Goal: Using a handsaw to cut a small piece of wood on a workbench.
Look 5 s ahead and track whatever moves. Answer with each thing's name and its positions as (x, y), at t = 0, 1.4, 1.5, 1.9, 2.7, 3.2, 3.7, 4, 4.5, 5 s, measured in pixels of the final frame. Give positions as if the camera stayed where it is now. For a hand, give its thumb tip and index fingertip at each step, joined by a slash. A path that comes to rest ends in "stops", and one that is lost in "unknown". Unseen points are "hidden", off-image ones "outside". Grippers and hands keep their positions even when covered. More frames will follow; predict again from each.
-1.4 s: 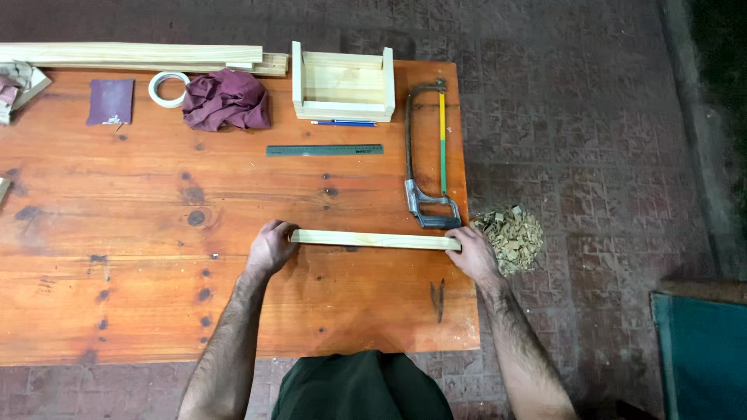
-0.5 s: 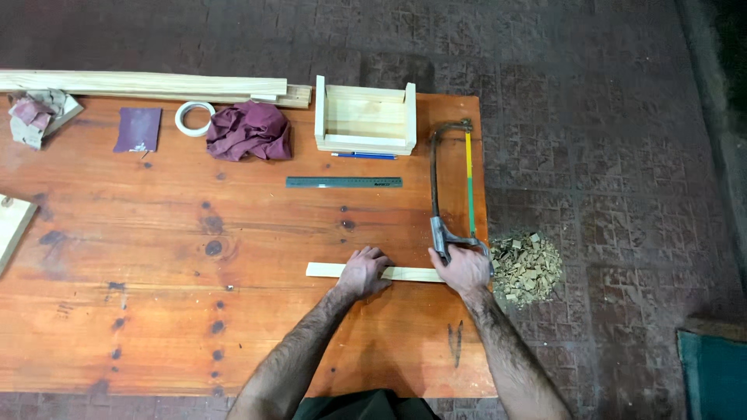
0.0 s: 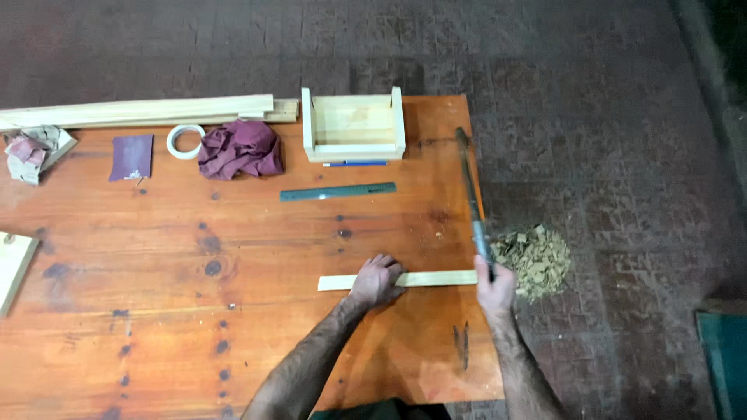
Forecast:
short pale wooden strip: (402, 279) (500, 299) stops
hacksaw with yellow-green blade: (475, 204) (529, 270) (528, 271) (517, 269) (516, 270) (513, 271) (512, 269) (512, 268) (515, 270) (518, 277)
left hand: (405, 292)/(403, 273) (498, 309)/(496, 291) (501, 308)/(495, 291) (511, 309)/(501, 289) (512, 307)/(499, 289) (513, 308)/(497, 290) (508, 309)/(498, 287) stops
right hand: (476, 258)/(481, 283) (573, 343)/(546, 364) (573, 342)/(545, 362) (558, 340)/(532, 358) (553, 346)/(527, 362) (549, 349)/(525, 364) (552, 347)/(526, 364) (549, 347)/(525, 364) (551, 349)/(525, 366) (557, 357)/(530, 374)

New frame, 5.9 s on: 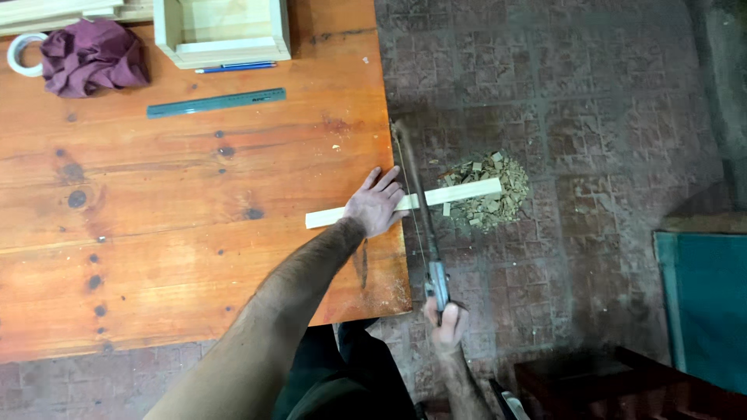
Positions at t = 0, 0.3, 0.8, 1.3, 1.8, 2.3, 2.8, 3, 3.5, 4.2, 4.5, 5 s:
hacksaw with yellow-green blade: (420, 218) (421, 218) (419, 225) (438, 195) (429, 173) (421, 171) (422, 186) (422, 193) (423, 207) (421, 217) (422, 215) (451, 178)
left hand: (409, 213)/(399, 196) (409, 213)/(400, 196) (404, 219)/(398, 193) (404, 227)/(401, 206) (404, 230)/(401, 210) (403, 226)/(398, 209) (402, 227)/(397, 209) (403, 227)/(397, 209) (405, 227)/(396, 211) (413, 222)/(394, 209) (411, 222)/(394, 210) (403, 227)/(404, 203)
right hand: (450, 305)/(445, 312) (454, 305)/(439, 317) (451, 310)/(439, 319) (468, 284)/(441, 301) (457, 253)/(431, 273) (447, 247)/(423, 267) (449, 265)/(424, 285) (448, 275)/(423, 294) (449, 294)/(422, 306) (443, 304)/(432, 307) (449, 298)/(426, 319) (477, 285)/(447, 299)

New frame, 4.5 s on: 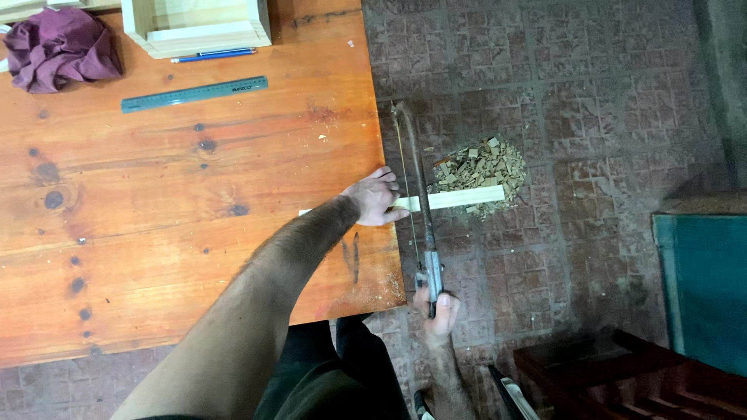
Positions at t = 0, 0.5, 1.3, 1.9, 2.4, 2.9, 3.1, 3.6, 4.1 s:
hacksaw with yellow-green blade: (418, 208) (447, 170) (406, 168) (405, 171) (414, 220) (428, 181) (414, 171) (407, 170) (412, 184)
left hand: (406, 215)/(389, 203) (399, 221)/(399, 196) (400, 228)/(394, 211) stops
right hand: (447, 294)/(424, 315) (475, 281)/(445, 295) (437, 246)/(416, 266) (439, 252)/(418, 273) (442, 317)/(419, 314) (460, 273)/(433, 288) (447, 252)/(423, 273) (441, 248)/(421, 271) (447, 264)/(421, 284)

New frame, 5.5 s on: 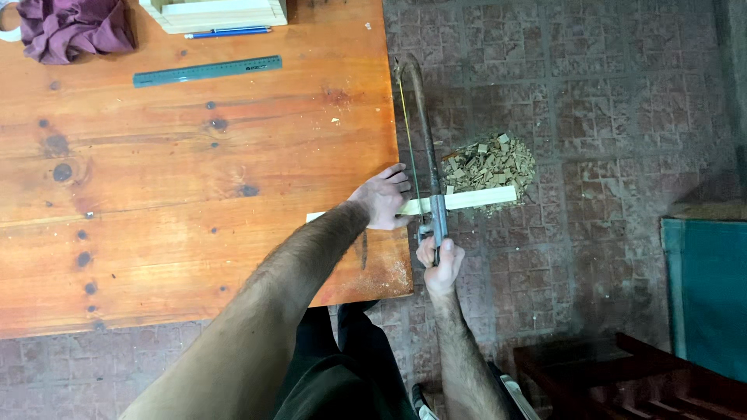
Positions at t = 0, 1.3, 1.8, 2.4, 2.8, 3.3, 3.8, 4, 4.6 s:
short pale wooden strip: (412, 207) (414, 206) (416, 202) (414, 232) stops
hacksaw with yellow-green blade: (423, 159) (439, 238) (451, 203) (434, 203) (424, 199) (426, 208) (427, 238) (427, 240) (432, 260)
left hand: (410, 218)/(405, 200) (414, 219)/(402, 200) (411, 216)/(406, 197) (409, 243)/(409, 220) (411, 246)/(406, 223) stops
right hand: (451, 238)/(430, 260) (470, 341)/(451, 352) (478, 298)/(449, 311) (462, 285)/(437, 304) (448, 280)/(426, 297) (447, 296)/(424, 310) (457, 321)/(431, 342) (449, 300)/(431, 336) (449, 358)/(447, 354)

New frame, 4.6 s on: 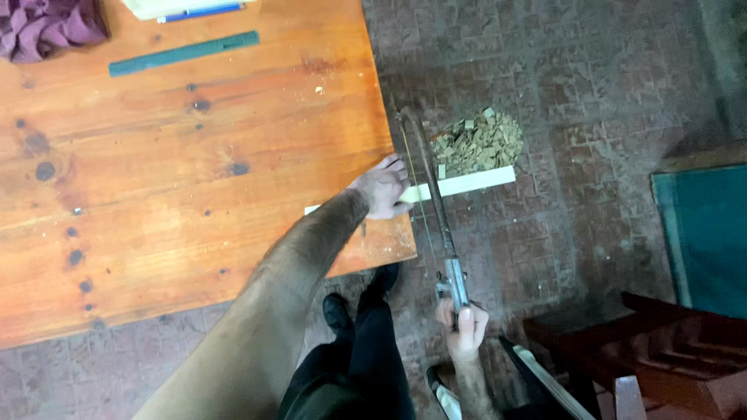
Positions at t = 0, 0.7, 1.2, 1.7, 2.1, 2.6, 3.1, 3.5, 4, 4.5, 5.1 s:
hacksaw with yellow-green blade: (433, 216) (429, 209) (427, 203) (432, 207) (428, 184) (428, 202) (420, 164) (417, 155) (432, 193) (471, 179) (550, 190)
left hand: (412, 208)/(399, 189) (411, 205)/(400, 188) (411, 206)/(398, 188) (413, 204)/(402, 187) (409, 203)/(401, 184) (412, 201)/(398, 183) (408, 201)/(395, 185) (406, 203)/(397, 188) (408, 199)/(398, 185) (408, 200)/(400, 178) (414, 194)/(415, 178)
right hand: (462, 310)/(459, 307) (465, 301)/(445, 313) (456, 294)/(443, 312) (466, 295)/(441, 315) (458, 263)/(440, 285) (454, 291)/(439, 311) (448, 234)/(435, 260) (440, 213)/(430, 247) (464, 262)/(449, 301) (491, 292)/(477, 301) (562, 288)/(536, 307)

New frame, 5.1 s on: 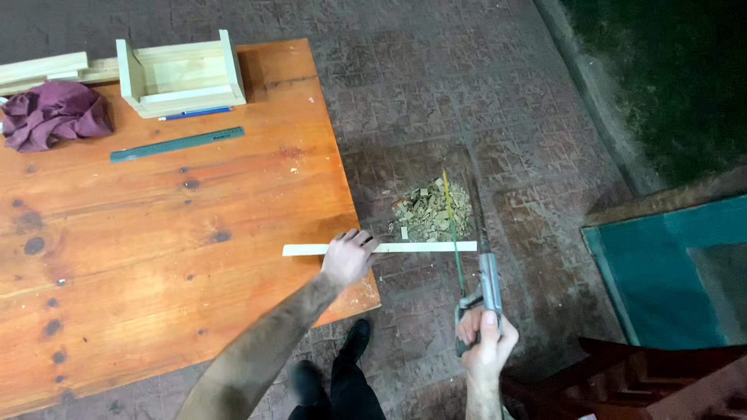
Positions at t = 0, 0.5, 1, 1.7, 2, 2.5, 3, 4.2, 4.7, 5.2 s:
short pale wooden strip: (381, 247) (369, 246) (370, 241) (363, 234) (367, 234) (367, 240) (364, 242) (365, 246) (363, 242) (359, 243)
hacksaw with yellow-green blade: (470, 243) (457, 231) (421, 211) (375, 205) (375, 202) (375, 220) (371, 224) (376, 229) (371, 216) (369, 225)
left hand: (378, 254)/(378, 241) (367, 253)/(368, 242) (375, 250)/(364, 227) (370, 243)/(356, 229) (370, 247)/(360, 232) (368, 251)/(359, 234) (369, 251)/(359, 237) stops
right hand: (487, 315)/(474, 334) (478, 296)/(470, 321) (454, 275)/(435, 291) (406, 268)/(393, 279) (404, 256)/(390, 281) (403, 279)/(390, 303) (401, 285)/(391, 307) (385, 290)/(379, 290) (381, 244)/(377, 271) (381, 254)/(378, 284)

